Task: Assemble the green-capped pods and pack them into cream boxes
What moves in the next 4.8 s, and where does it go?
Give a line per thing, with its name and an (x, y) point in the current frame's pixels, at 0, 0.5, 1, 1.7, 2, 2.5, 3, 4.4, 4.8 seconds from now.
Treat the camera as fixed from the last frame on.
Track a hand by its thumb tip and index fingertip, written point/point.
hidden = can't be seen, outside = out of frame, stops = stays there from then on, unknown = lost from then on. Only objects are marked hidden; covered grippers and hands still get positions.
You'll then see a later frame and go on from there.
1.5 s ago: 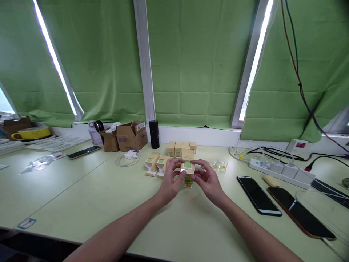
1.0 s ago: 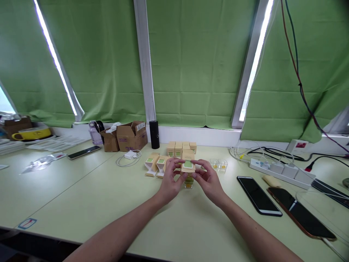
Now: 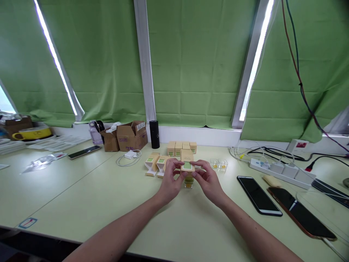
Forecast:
cream box with green label: (188, 164) (187, 159) (176, 161) (182, 171) (187, 178) (188, 178) (187, 180) (191, 185) (191, 186)
assembled green-capped pod: (189, 180) (189, 180) (189, 180) (195, 177) (198, 175) (198, 175) (200, 172) (196, 169) (193, 173)
left hand: (186, 171)/(183, 165) (186, 171)/(184, 161) (183, 167)/(174, 156) (183, 175)/(178, 164) (186, 178)/(179, 164) (184, 172)/(183, 172) (183, 171)/(183, 162) (181, 181)/(188, 165) (181, 181)/(188, 164)
right hand: (193, 171)/(191, 164) (192, 173)/(190, 163) (189, 187)/(184, 168) (201, 181)/(196, 167) (201, 179)/(199, 167) (200, 179)/(199, 167) (202, 176)/(202, 164) (197, 170)/(201, 160) (196, 175)/(197, 164)

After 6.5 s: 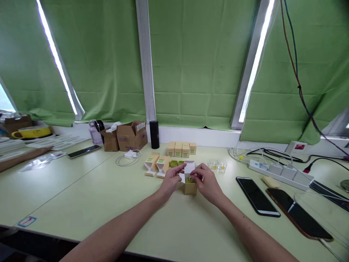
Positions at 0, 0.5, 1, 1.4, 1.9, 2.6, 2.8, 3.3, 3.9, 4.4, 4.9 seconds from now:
left hand: (181, 180)/(187, 164) (179, 176)/(186, 165) (184, 176)/(186, 165) (188, 176)/(185, 167) (188, 178)/(184, 168) (188, 179)/(184, 168) (188, 179)/(184, 168) (188, 178)/(182, 166) (186, 179)/(187, 176) (182, 177)/(185, 174) (183, 179)/(185, 181)
right hand: (194, 175)/(190, 178) (201, 170)/(199, 168) (201, 174)/(200, 167) (200, 176)/(200, 167) (200, 177)/(199, 168) (192, 176)/(196, 170) (192, 177)/(195, 170) (192, 178)/(195, 171) (195, 177)/(195, 171) (197, 180)/(196, 179) (197, 182)/(195, 181)

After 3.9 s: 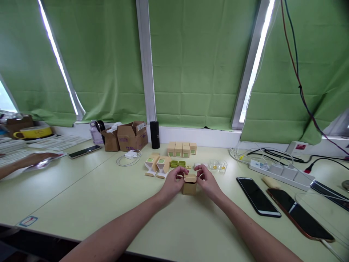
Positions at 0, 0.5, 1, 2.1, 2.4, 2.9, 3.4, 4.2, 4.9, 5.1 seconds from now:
cream box with green label: (190, 184) (189, 185) (189, 186) (189, 185) (189, 185) (189, 182) (190, 181) (192, 180) (197, 153) (197, 152)
left hand: (186, 179)/(187, 176) (182, 177)/(186, 174) (183, 179)/(185, 181) (184, 181)/(183, 187) (180, 173)/(184, 172) (179, 173)/(184, 171) (179, 175)/(184, 176) (189, 180)/(192, 167) (194, 155)/(199, 148) (194, 155)/(199, 149)
right hand: (195, 177)/(195, 172) (198, 180)/(196, 179) (198, 182)/(196, 182) (198, 184)/(196, 186) (200, 188)/(195, 180) (200, 181)/(198, 174) (202, 179)/(199, 172) (204, 184)/(203, 184) stops

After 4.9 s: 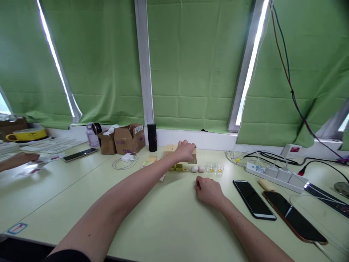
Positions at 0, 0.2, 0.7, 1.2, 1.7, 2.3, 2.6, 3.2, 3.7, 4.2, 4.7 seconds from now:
green square cap: (179, 167) (179, 167) (179, 167) (179, 167) (179, 167) (179, 167) (179, 167) (179, 167) (178, 167) (180, 171) (185, 176)
left hand: (190, 158)/(195, 151) (190, 158)/(195, 152) (194, 161)/(196, 156) (205, 167)/(202, 161) (201, 165)/(199, 157) (201, 165)/(199, 157) (197, 162)/(197, 153) (173, 169)/(174, 171) (172, 172)/(174, 176) (171, 176)/(175, 179) (176, 181)/(178, 186)
right hand: (199, 186)/(199, 186) (199, 186)/(199, 187) (199, 186)/(199, 186) (198, 186)/(199, 186) (199, 186)/(199, 186) (199, 186)/(199, 186) (199, 186)/(199, 186) (197, 186)/(196, 186) (196, 185)/(196, 186) (196, 185)/(196, 184) (193, 182)/(191, 168)

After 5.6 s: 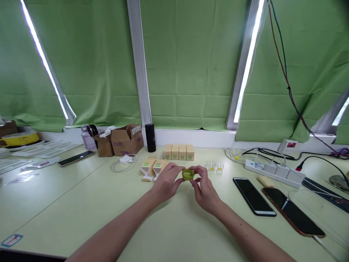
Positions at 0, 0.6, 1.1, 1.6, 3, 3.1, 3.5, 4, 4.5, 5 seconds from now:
green square cap: (188, 175) (186, 174) (188, 173) (187, 178) (179, 167) (180, 167) (179, 165) (185, 162) (184, 168) (187, 171)
small yellow ring pin: hidden hidden hidden hidden (186, 169) (186, 169) (189, 184) (192, 184) (195, 179) (197, 173)
left hand: (183, 178)/(185, 171) (184, 172)/(183, 178) (179, 173)/(182, 171) (182, 181)/(188, 169) (180, 171)/(179, 160) (180, 171)/(179, 160) (180, 169)/(177, 159) (186, 166)/(183, 157) (185, 172)/(183, 162) (188, 175)/(185, 165)
right hand: (193, 180)/(192, 171) (188, 183)/(189, 169) (189, 180)/(190, 170) (189, 180)/(187, 174) (190, 170)/(187, 172) (189, 171)/(187, 173) (194, 190)/(191, 189) (194, 183)/(188, 181) (195, 177)/(193, 176) (201, 170)/(199, 175)

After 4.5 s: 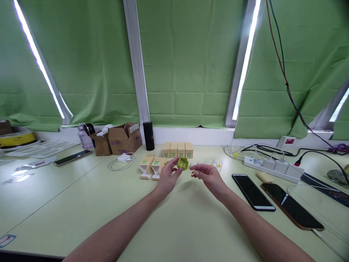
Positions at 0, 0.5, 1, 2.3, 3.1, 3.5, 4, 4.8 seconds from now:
green square cap: (183, 164) (185, 166) (188, 169) (189, 173) (189, 174) (187, 171) (190, 170) (188, 174)
small yellow ring pin: (193, 174) (196, 168) (194, 169) hidden hidden (181, 170) (185, 170) (184, 174)
left hand: (183, 167)/(181, 157) (186, 170)/(184, 160) (189, 176)/(185, 164) (191, 181)/(189, 168) (190, 182)/(190, 169) (188, 178)/(187, 166) (185, 174)/(186, 168) (187, 171)/(185, 176)
right hand: (194, 172)/(191, 171) (199, 164)/(198, 170) (195, 171)/(195, 169) (196, 172)/(193, 173) (195, 175)/(190, 174) (196, 179)/(189, 166) stops

